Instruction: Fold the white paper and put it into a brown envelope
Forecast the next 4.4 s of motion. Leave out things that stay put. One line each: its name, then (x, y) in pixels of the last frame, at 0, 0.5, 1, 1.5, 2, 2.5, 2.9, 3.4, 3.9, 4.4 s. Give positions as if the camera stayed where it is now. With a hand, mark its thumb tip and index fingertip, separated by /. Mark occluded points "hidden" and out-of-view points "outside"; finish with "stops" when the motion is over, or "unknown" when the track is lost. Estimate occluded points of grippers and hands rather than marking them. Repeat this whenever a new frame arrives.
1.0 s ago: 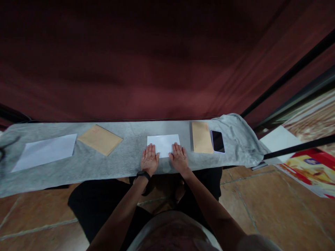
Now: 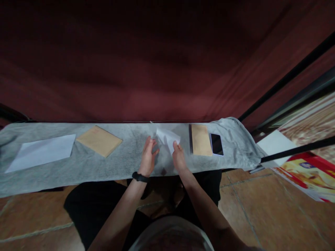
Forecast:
folded white paper: (168, 139) (167, 150) stops
left hand: (155, 142)/(153, 138) (155, 154)/(151, 142) (164, 154)/(164, 146) (162, 151)/(161, 143) (158, 149)/(153, 141) (165, 160)/(163, 151) (162, 160)/(160, 151) (169, 152)/(167, 144) (157, 157)/(153, 148) (160, 161)/(161, 153)
right hand: (174, 144)/(170, 140) (175, 161)/(169, 164) (166, 152)/(166, 145) (165, 149)/(166, 141) (173, 147)/(176, 140) (179, 150)/(181, 142) (164, 152)/(165, 144) (173, 148)/(175, 140) (177, 149)/(179, 142) (182, 153)/(182, 152)

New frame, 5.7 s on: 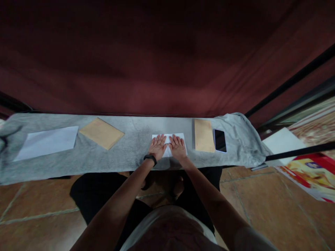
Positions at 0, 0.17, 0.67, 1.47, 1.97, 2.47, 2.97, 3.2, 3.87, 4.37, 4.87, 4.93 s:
folded white paper: (169, 145) (168, 145) (169, 145) (172, 147) (171, 140) (174, 132) (171, 145) (172, 145) (171, 149) (174, 137) (169, 146) (169, 146)
left hand: (166, 145)/(166, 137) (166, 143)/(164, 136) (158, 153)/(155, 145) (164, 151)/(161, 149) (163, 152)/(160, 146) (157, 144)/(157, 141) (181, 154)/(183, 149) (184, 146)/(185, 141) (160, 157)/(164, 151) (155, 142)/(149, 134) (156, 149)/(152, 141) (154, 149)/(151, 140)
right hand: (170, 145)/(170, 138) (171, 142)/(171, 135) (178, 148)/(179, 140) (171, 158)/(168, 148) (180, 142)/(181, 141) (178, 145)/(175, 140) (182, 165)/(175, 157) (181, 165)/(174, 156) (180, 163)/(175, 158) (183, 148)/(183, 151) (178, 158)/(179, 159) (178, 160)/(177, 160)

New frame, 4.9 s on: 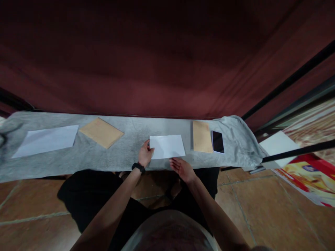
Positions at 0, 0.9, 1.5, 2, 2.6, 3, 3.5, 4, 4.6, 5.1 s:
left hand: (152, 149)/(150, 140) (164, 147)/(160, 139) (168, 151)/(168, 141) (164, 153)/(162, 143) (161, 152)/(161, 144) (165, 149)/(165, 141) (160, 147)/(155, 139) (155, 153)/(151, 143) (168, 164)/(169, 153) (157, 160)/(154, 150)
right hand: (176, 159)/(175, 160) (169, 145)/(170, 137) (171, 146)/(173, 138) (175, 148)/(178, 140) (164, 144)/(165, 137) (169, 151)/(169, 142) (173, 154)/(175, 145) (179, 155)/(182, 147) (169, 158)/(170, 149) (178, 155)/(181, 147)

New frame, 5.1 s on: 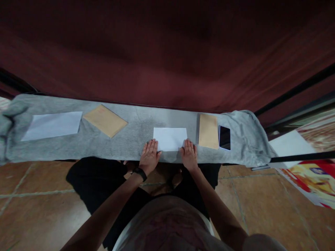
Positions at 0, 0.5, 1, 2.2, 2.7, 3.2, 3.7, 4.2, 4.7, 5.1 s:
folded white paper: (170, 139) (170, 139) (170, 139) (165, 144) (164, 146) (164, 144) (163, 141) (164, 137) stops
left hand: (161, 152)/(158, 142) (167, 140)/(164, 131) (160, 143)/(155, 134) (154, 157)/(160, 151) (150, 155)/(158, 154) (150, 154)/(157, 151) (151, 153)/(157, 150) (153, 142)/(153, 142) (153, 140)/(153, 143) (154, 139)/(152, 141)
right hand: (182, 149)/(186, 141) (179, 141)/(180, 134) (185, 143)/(188, 139) (172, 155)/(169, 156) (180, 154)/(172, 154) (173, 140)/(166, 136) (177, 154)/(172, 150) (175, 144)/(175, 145) (176, 143)/(176, 144) (176, 141)/(177, 141)

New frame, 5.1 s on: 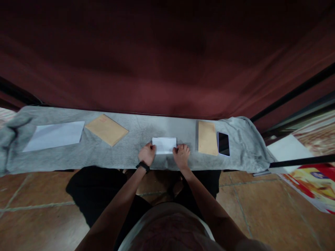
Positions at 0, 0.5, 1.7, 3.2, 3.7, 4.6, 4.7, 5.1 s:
left hand: (154, 147)/(153, 148) (154, 146)/(153, 148) (166, 149)/(161, 140) (173, 150)/(170, 141) (165, 148)/(160, 140) (175, 147)/(177, 140) (175, 146)/(177, 138) (164, 155)/(165, 146)
right hand: (176, 148)/(177, 148) (169, 150)/(168, 143) (174, 149)/(176, 141) (173, 148)/(174, 139) (170, 154)/(169, 146) (172, 162)/(169, 154) (172, 162)/(169, 154) (171, 158)/(170, 150)

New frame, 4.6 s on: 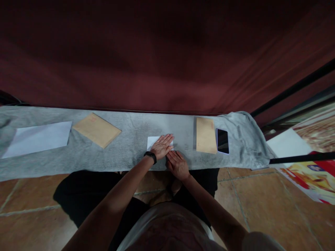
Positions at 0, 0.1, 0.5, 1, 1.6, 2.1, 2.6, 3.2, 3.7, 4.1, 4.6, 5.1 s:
left hand: (172, 147)/(174, 138) (172, 145)/(174, 137) (161, 156)/(161, 145) (156, 155)/(153, 145) (158, 156)/(154, 145) (158, 152)/(156, 143) (162, 150)/(163, 141) (174, 151)/(177, 145) (166, 147)/(167, 137) (162, 149)/(164, 141) (160, 150)/(156, 140) (154, 147)/(152, 141)
right hand: (169, 162)/(166, 154) (169, 162)/(165, 154) (168, 159)/(166, 150) (168, 153)/(170, 144) (168, 152)/(171, 143) (169, 149)/(169, 140) (165, 149)/(165, 140) (167, 161)/(166, 156) (168, 161)/(165, 152) (165, 159)/(164, 149) (163, 158)/(167, 147) (160, 159)/(164, 147)

